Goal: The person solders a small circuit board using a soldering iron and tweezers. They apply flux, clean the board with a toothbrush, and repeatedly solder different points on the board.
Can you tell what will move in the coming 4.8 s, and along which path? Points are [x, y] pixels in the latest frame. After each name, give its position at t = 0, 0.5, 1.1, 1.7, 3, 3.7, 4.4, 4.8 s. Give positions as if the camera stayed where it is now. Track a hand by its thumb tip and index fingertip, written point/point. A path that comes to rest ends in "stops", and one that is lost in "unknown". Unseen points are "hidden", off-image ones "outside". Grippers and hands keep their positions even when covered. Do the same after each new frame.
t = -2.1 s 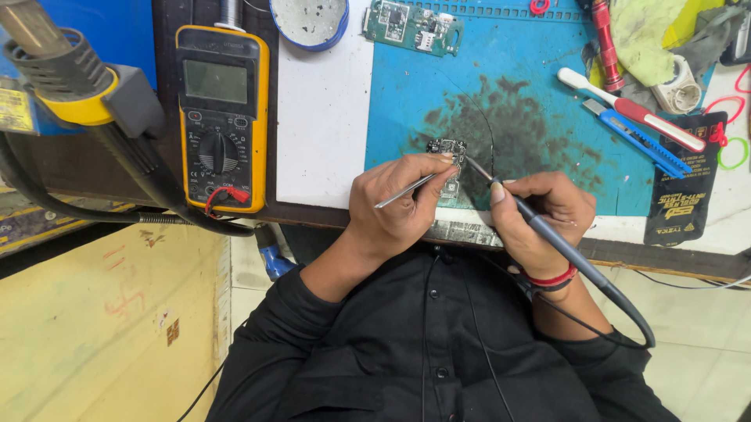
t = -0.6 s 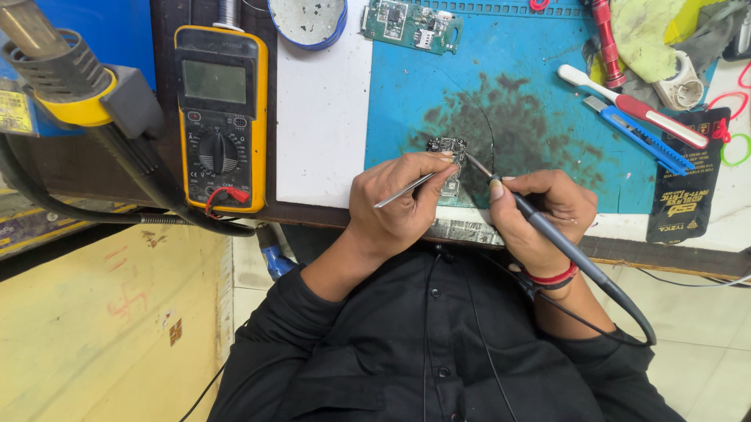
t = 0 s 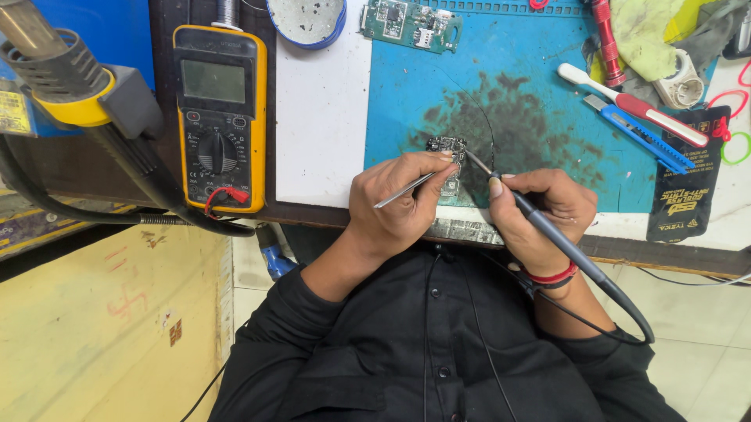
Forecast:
grey soldering iron: [552, 233] [551, 230] [552, 225] [479, 190] [546, 248] stops
metal tweezers: [412, 186] [411, 186] [412, 184] [347, 157] [409, 177] stops
small black circuit board: [446, 163] [446, 163] [446, 163] [441, 153] stops
left hand: [454, 168]/[443, 164] [453, 168]/[442, 164] [454, 168]/[441, 162] [389, 153]/[374, 139] [452, 169]/[440, 165] stops
right hand: [497, 181]/[510, 180] [497, 179]/[511, 180] [504, 175]/[515, 172] [433, 182]/[466, 124] [498, 195]/[507, 197] stops

